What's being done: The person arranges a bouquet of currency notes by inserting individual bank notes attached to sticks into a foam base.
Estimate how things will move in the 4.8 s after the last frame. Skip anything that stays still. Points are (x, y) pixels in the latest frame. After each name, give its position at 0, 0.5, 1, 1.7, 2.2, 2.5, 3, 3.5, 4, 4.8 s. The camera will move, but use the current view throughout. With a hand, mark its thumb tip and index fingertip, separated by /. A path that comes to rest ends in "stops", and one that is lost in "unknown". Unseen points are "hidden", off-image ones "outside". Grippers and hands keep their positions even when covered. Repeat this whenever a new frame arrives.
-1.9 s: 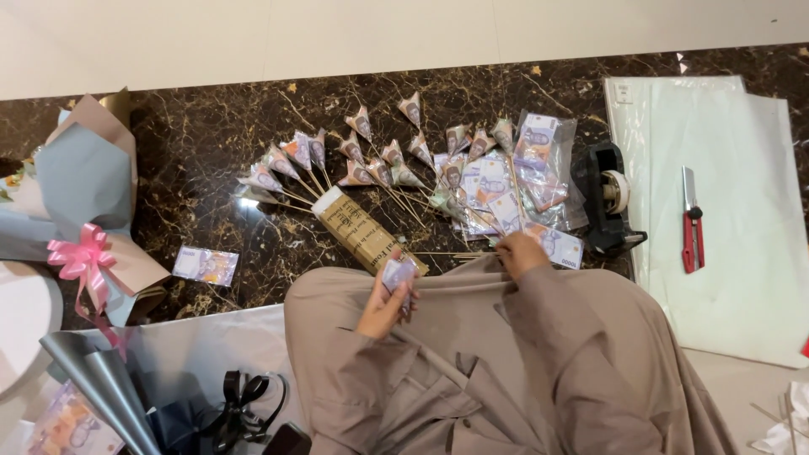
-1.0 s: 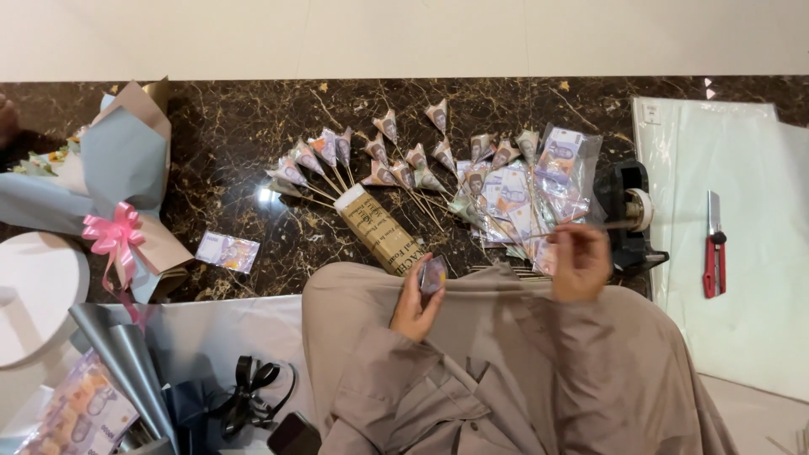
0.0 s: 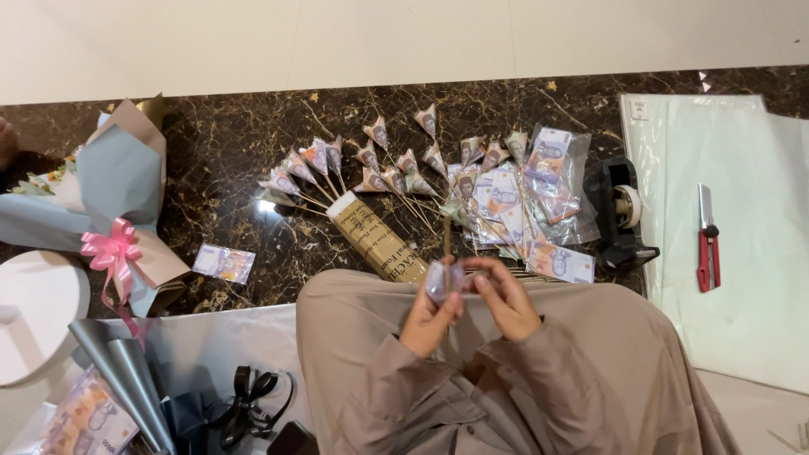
purple banknote rolled into a cone: (444, 279) (409, 251) (410, 251) (459, 296) (509, 338) (522, 336) (509, 319) (500, 314) (482, 313) (468, 309)
thin wooden skewer: (447, 243) (426, 287) (435, 308) hidden hidden hidden (406, 342) (407, 341) (401, 329) (392, 321)
left hand: (458, 294)/(451, 260) (418, 265)/(414, 226) (403, 258)/(413, 227) (452, 289)/(434, 259) (511, 336)/(516, 305) (500, 357)/(507, 319) (476, 323)/(494, 309) (472, 322)/(481, 324) (489, 323)/(479, 304) (471, 307)/(466, 303)
right hand: (475, 275)/(460, 258) (458, 362)/(458, 371) (462, 368)/(463, 379) (509, 315)/(493, 296) (535, 332)/(536, 333) (554, 328)/(550, 324) (534, 301)/(532, 304) (521, 295)/(518, 299) (499, 305)/(499, 303) (581, 263)/(578, 255)

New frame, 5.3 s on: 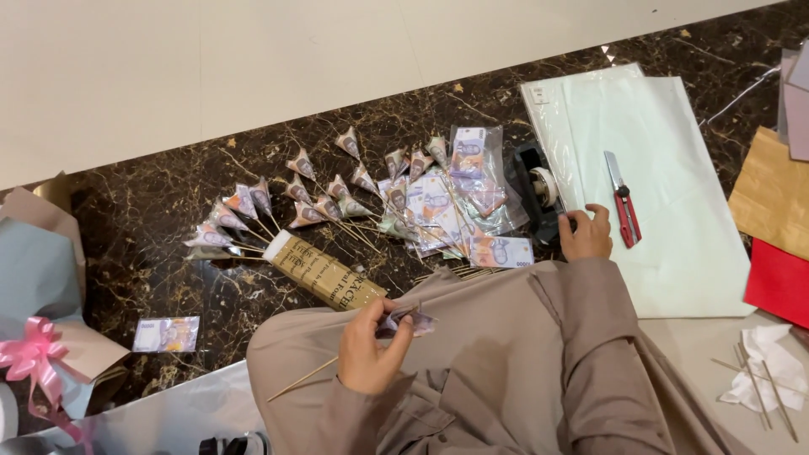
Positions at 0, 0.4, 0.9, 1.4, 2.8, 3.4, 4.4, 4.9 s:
purple banknote rolled into a cone: (408, 324) (406, 324) (406, 326) (403, 330) (431, 330) (435, 338) (443, 324) (434, 323)
thin wooden skewer: (339, 358) (337, 360) (337, 361) (331, 367) (345, 364) (345, 389) (359, 374) (352, 374)
left hand: (406, 319)/(404, 320) (405, 320)/(400, 324) (404, 321)/(400, 325) (402, 327)/(397, 327) (448, 365)/(433, 327) (445, 365)/(414, 293) (430, 344)/(415, 333) (426, 342)/(415, 325)
right hand: (563, 216)/(566, 218) (576, 218)/(577, 223) (571, 233)/(572, 240) (572, 236)/(579, 240) (448, 305)/(458, 249) (452, 315)/(457, 257) (467, 304)/(463, 254) (453, 329)/(445, 319)

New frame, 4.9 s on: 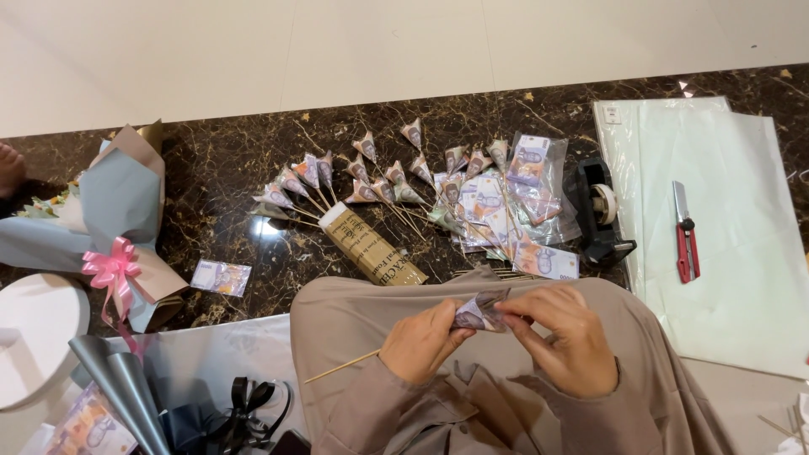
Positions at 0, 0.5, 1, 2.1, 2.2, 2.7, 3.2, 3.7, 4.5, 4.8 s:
purple banknote rolled into a cone: (482, 313) (480, 312) (480, 313) (489, 328) (492, 330) (491, 340) (500, 343) (421, 232) (600, 215) (609, 216)
thin wooden skewer: (392, 348) (390, 349) (387, 348) (397, 355) (399, 355) (406, 361) (412, 360) (437, 323) (536, 278) (541, 277)
paper-wrapped foam base with banknote stems: (369, 245) (369, 245) (369, 245) (369, 245) (369, 245) (369, 245) (369, 245) (369, 245) (377, 273) (377, 267)
left hand: (469, 331)/(459, 314) (470, 331)/(461, 315) (471, 332)/(458, 318) (478, 345)/(460, 332) (482, 349)/(465, 335) (484, 359)/(478, 331) (470, 352)/(478, 345) (425, 274)/(437, 269) (343, 244)/(318, 274) (343, 237)/(329, 249)
right hand: (504, 320)/(497, 309) (499, 316)/(503, 301) (495, 306)/(500, 303) (501, 317)/(502, 291) (502, 323)/(494, 309) (507, 327)/(504, 320) (517, 329)/(516, 335) (456, 340)/(449, 338) (523, 295)/(523, 292) (525, 296)/(525, 292)

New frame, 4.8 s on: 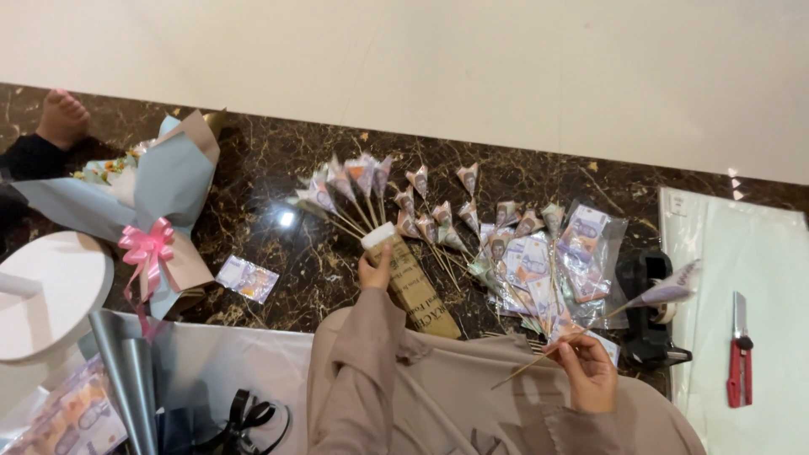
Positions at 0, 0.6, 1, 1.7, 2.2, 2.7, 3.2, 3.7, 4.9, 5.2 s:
purple banknote rolled into a cone: (670, 287) (703, 298) (742, 312) (656, 289) (586, 262) (630, 266) (609, 261) (569, 238) (565, 249) (466, 251)
thin wooden skewer: (584, 331) outside (637, 298) (589, 284) (578, 283) (568, 282) (555, 283) hidden hidden (498, 283)
paper-wrapped foam base with banknote stems: (411, 281) (526, 296) (528, 299) (525, 298) (524, 303) (527, 303) (525, 305) (518, 305) (512, 308) (513, 312)
left hand: (388, 244)/(368, 253) (534, 316)/(502, 264) (545, 329)/(512, 273) (546, 327)/(513, 274) (546, 328)/(513, 275) (544, 327)/(516, 274) (540, 321)/(516, 279) (537, 316)/(517, 281) (534, 326)/(509, 281) (528, 321)/(522, 289)
right hand: (563, 346)/(564, 342) (683, 345)/(683, 345) (572, 301)/(572, 296) (545, 290)/(535, 287) (533, 298)/(545, 299) (547, 297)/(537, 292) (543, 301)/(539, 290) (523, 290)/(522, 283) (519, 298)/(524, 293) (513, 300)/(508, 294)

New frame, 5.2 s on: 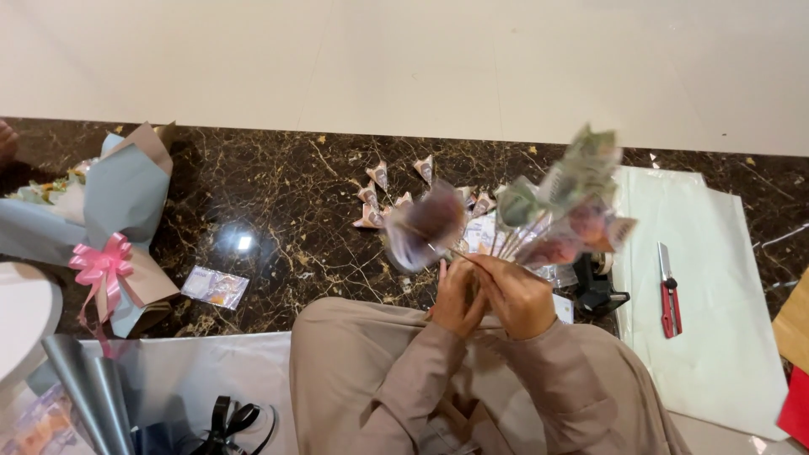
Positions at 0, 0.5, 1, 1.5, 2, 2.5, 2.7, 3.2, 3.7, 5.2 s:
purple banknote rolled into a cone: (426, 227) (440, 248) (445, 225) (416, 179) (422, 177) (416, 171) (420, 171) (413, 171) (408, 174) (365, 280)
thin wooden skewer: (458, 253) (466, 253) (474, 253) (447, 226) (449, 225) (444, 220) (447, 221) (444, 221) (441, 221) (424, 280)
paper-wrapped foam base with banknote stems: (475, 286) (484, 289) (487, 290) (498, 293) (509, 292) (505, 294) (507, 293) (504, 294) (504, 294) (473, 305)
left hand: (489, 292)/(481, 264) (500, 304)/(488, 280) (492, 295)/(482, 268) (490, 286)/(486, 279) (490, 281)/(494, 279) (488, 280)/(491, 279) (490, 281)/(493, 281) (486, 279)/(490, 279) (484, 279)/(489, 276) (463, 292)/(477, 276)
right hand: (472, 265)/(467, 261) (482, 269)/(484, 264) (482, 272)/(482, 265) (490, 287)/(496, 285) (586, 225)/(596, 209) (591, 222)/(591, 209) (591, 221)/(594, 207) (587, 216)/(594, 210) (596, 222)/(604, 212) (467, 290)/(473, 290)

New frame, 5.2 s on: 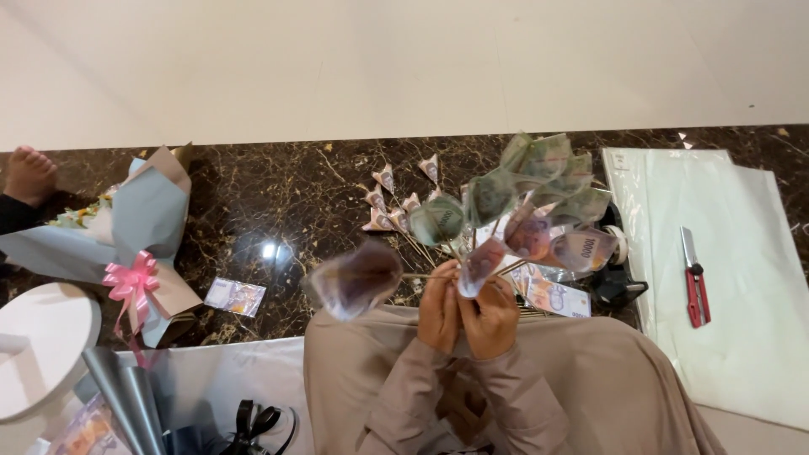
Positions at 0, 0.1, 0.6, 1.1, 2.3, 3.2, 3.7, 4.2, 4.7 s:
purple banknote rolled into a cone: (354, 279) (359, 297) (330, 261) (285, 229) (283, 213) (254, 195) (302, 202) (300, 214) (313, 272)
thin wooden skewer: (412, 277) (417, 282) (388, 266) (361, 250) (356, 243) (330, 234) (359, 253) (357, 250) (372, 270)
paper-wrapped foam base with banknote stems: (463, 300) (459, 299) (449, 301) (458, 294) (458, 290) (447, 290) (449, 295) (449, 297) (456, 289)
left hand: (451, 287)/(467, 270) (445, 289)/(459, 269) (431, 281)/(429, 274) (409, 272)/(412, 265) (411, 267)/(406, 264) (391, 269)/(397, 267) (410, 281)/(413, 281) (396, 274)/(401, 268) (412, 273)/(417, 271)
right hand: (456, 285)/(461, 285) (458, 284)/(461, 284) (459, 286)/(461, 280) (516, 290)/(537, 273) (460, 288)/(474, 261) (443, 294)/(455, 265) (444, 300)/(455, 274) (454, 299)/(468, 269) (458, 289)/(476, 257)

